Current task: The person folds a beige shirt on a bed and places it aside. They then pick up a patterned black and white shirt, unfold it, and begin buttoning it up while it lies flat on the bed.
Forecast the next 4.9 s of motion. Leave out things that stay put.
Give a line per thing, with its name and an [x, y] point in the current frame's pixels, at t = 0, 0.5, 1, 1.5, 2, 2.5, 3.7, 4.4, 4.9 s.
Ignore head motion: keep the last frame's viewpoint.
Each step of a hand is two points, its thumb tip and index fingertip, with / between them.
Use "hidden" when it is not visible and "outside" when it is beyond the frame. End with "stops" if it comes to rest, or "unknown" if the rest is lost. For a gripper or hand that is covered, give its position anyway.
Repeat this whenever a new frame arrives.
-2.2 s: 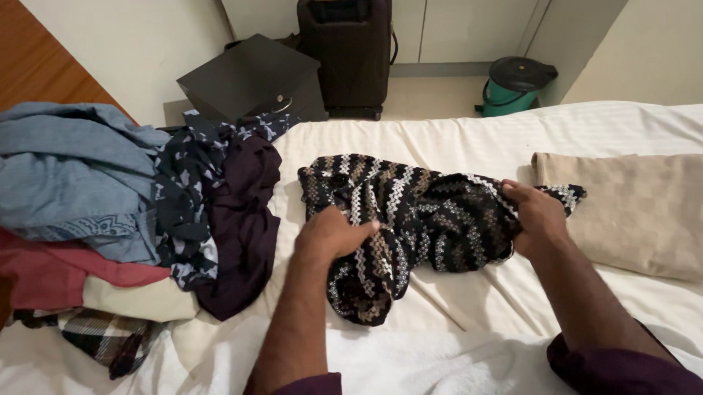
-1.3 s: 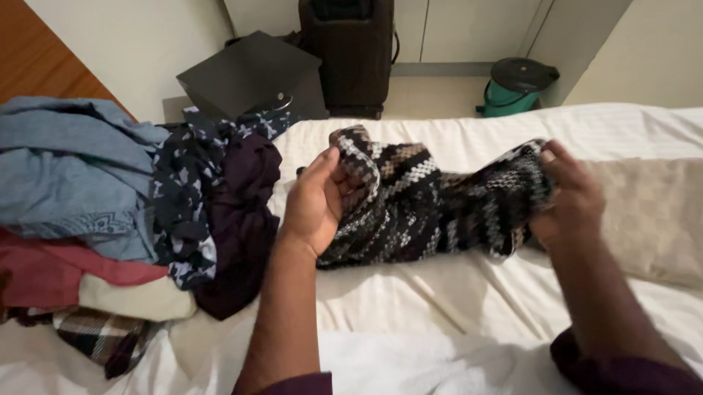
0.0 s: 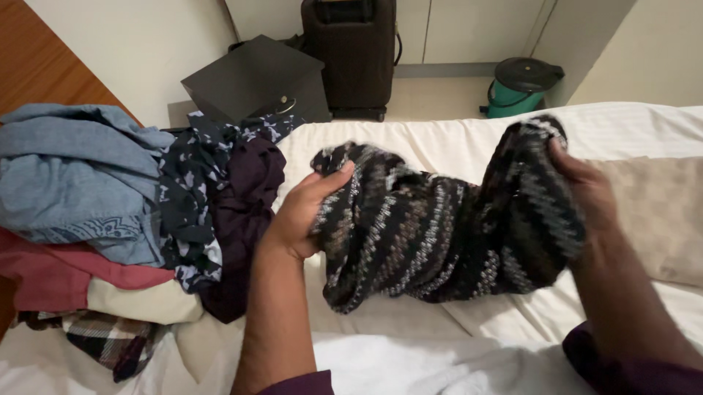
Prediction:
black, white and brown patterned knit shirt: [434, 230] [425, 242] [431, 221] [419, 230] [414, 226] [428, 224] [422, 235] [410, 230] [419, 220]
left hand: [350, 167]/[364, 174] [364, 242]/[337, 231] [328, 161]/[331, 151] [382, 229]/[364, 186] [325, 260]/[324, 245] [392, 236]/[379, 228] [369, 207]/[348, 208] [306, 163]/[298, 142] [320, 227]/[320, 212]
right hand: [558, 144]/[533, 148] [466, 222]/[487, 219] [548, 146]/[549, 146] [466, 254]/[466, 204] [479, 217]/[493, 190] [479, 238]/[485, 209] [475, 223]/[521, 193] [564, 159]/[551, 161] [548, 182]/[534, 180]

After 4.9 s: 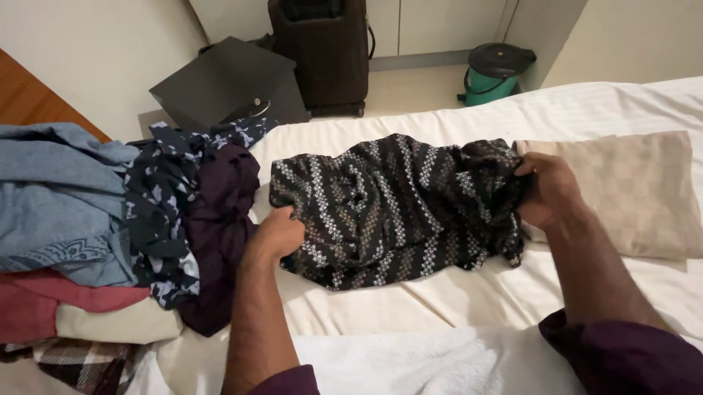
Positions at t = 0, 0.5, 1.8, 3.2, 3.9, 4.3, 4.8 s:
black, white and brown patterned knit shirt: [395, 212] [406, 211] [411, 221] [412, 224] [404, 226] [400, 220] [446, 239]
left hand: [296, 226]/[296, 211] [377, 240]/[378, 210] [400, 247]/[387, 262] [327, 222]/[323, 198] [323, 177]/[324, 175] [462, 220]/[471, 207] [451, 198]/[451, 209]
right hand: [521, 164]/[507, 163] [470, 200]/[449, 179] [486, 168]/[488, 172] [511, 175]/[513, 159] [475, 155]/[479, 144] [437, 206]/[427, 210] [470, 171]/[458, 169]

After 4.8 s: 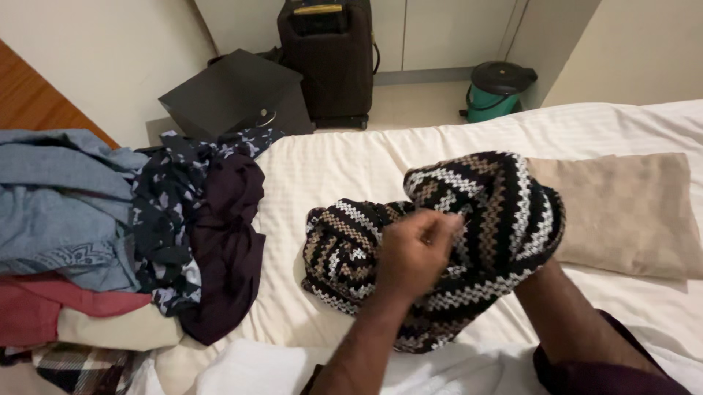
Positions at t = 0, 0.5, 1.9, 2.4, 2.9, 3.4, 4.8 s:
black, white and brown patterned knit shirt: [450, 258] [464, 245] [456, 251] [426, 241] [420, 253] [419, 231] [397, 260]
left hand: [457, 218]/[456, 229] [426, 225]/[429, 206] [441, 198]/[419, 201] [405, 213]/[415, 203] [415, 232]/[388, 213] [315, 212]/[317, 193] [312, 149]/[306, 148]
right hand: [473, 191]/[462, 189] [483, 187]/[471, 185] [466, 203]/[454, 202] [467, 201]/[462, 204] [473, 230]/[478, 179] [539, 175]/[527, 153] [459, 128]/[465, 119]

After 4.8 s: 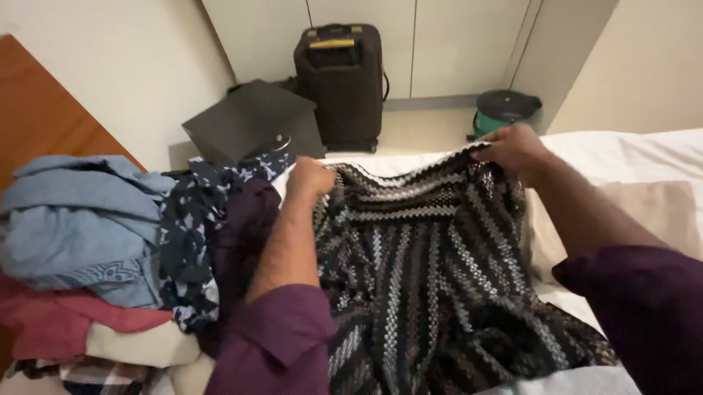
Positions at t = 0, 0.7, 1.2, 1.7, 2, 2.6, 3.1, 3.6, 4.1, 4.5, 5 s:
black, white and brown patterned knit shirt: [417, 283] [431, 289] [428, 282] [426, 279] [427, 286] [446, 298] [451, 295] [436, 290] [424, 291] stops
left hand: [332, 175]/[326, 173] [379, 225]/[367, 218] [358, 245]/[329, 256] [486, 332]/[473, 314] [358, 233]/[350, 226] [436, 257]/[429, 246] [424, 259]/[409, 245] [361, 205]/[370, 213] [277, 228]/[282, 221] [292, 220]/[268, 208] [413, 219]/[383, 196]
right hand: [476, 152]/[481, 143] [465, 209]/[488, 179] [495, 229]/[510, 236] [441, 256]/[433, 240] [417, 272]/[423, 248] [449, 229]/[444, 227] [452, 234]/[453, 242] [448, 226]/[441, 239] [434, 262]/[453, 226] [429, 251]/[432, 233] [476, 223]/[493, 214]

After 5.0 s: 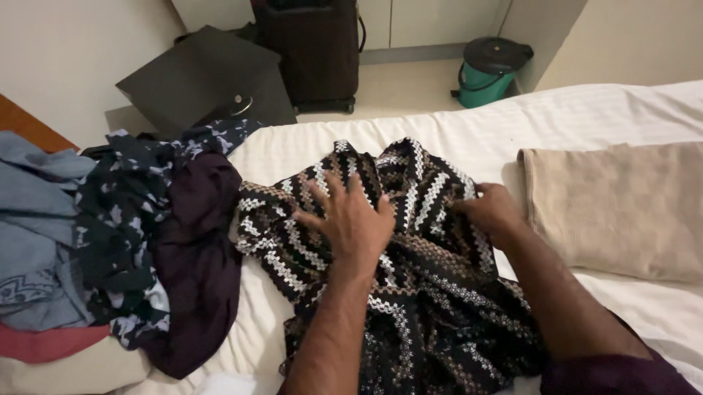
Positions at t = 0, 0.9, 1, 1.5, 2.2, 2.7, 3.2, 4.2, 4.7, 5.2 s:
black, white and brown patterned knit shirt: [398, 274] [385, 278] [386, 278] [391, 277] [396, 278] [396, 279] [397, 272] [403, 269] [406, 234] [405, 228]
left hand: [385, 200]/[351, 173] [358, 186]/[359, 186] [356, 172]/[352, 166] [408, 198]/[405, 167] [428, 214]/[411, 185] [444, 218]/[420, 189] [390, 191]/[391, 191] [287, 202]/[278, 193] [309, 179]/[286, 153] [340, 242]/[319, 241]
right hand: [453, 201]/[470, 190] [406, 244]/[416, 225] [412, 229]/[421, 225] [430, 199]/[435, 173] [441, 183]/[435, 191] [440, 180]/[431, 189] [471, 230]/[467, 223] [533, 166]/[541, 163] [530, 132]/[546, 121] [471, 247]/[486, 232]

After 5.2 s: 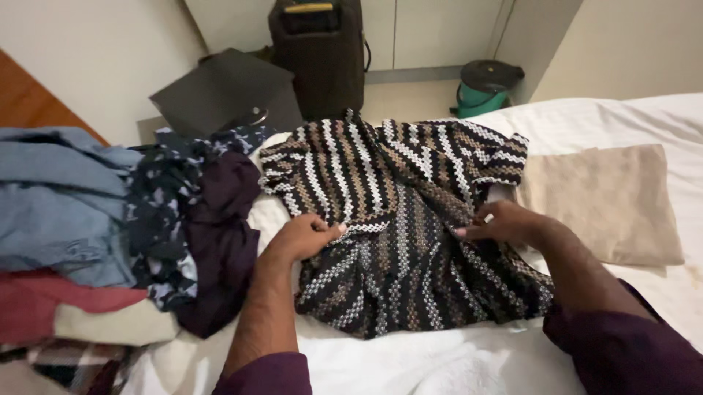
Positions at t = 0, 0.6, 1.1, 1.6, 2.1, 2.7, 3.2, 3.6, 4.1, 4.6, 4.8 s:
black, white and brown patterned knit shirt: [401, 219] [390, 220] [393, 227] [394, 228] [391, 225] [394, 223] [396, 210] [393, 200] [397, 195] [393, 215] [396, 212]
left hand: [343, 231]/[323, 232] [372, 284]/[350, 251] [310, 227]/[302, 231] [321, 233]/[325, 233] [288, 248]/[272, 248] [331, 234]/[347, 246] [344, 281]/[317, 295] [367, 298]/[370, 260] [363, 251]/[362, 233] [308, 246]/[296, 218] [336, 262]/[335, 206]
right hand: [460, 236]/[474, 225] [427, 277]/[431, 250] [471, 214]/[479, 225] [460, 219]/[461, 229] [470, 223]/[491, 223] [460, 225]/[458, 234] [470, 245]/[505, 267] [449, 289]/[442, 233] [460, 225]/[458, 237] [473, 231]/[477, 207] [480, 240]/[477, 199]

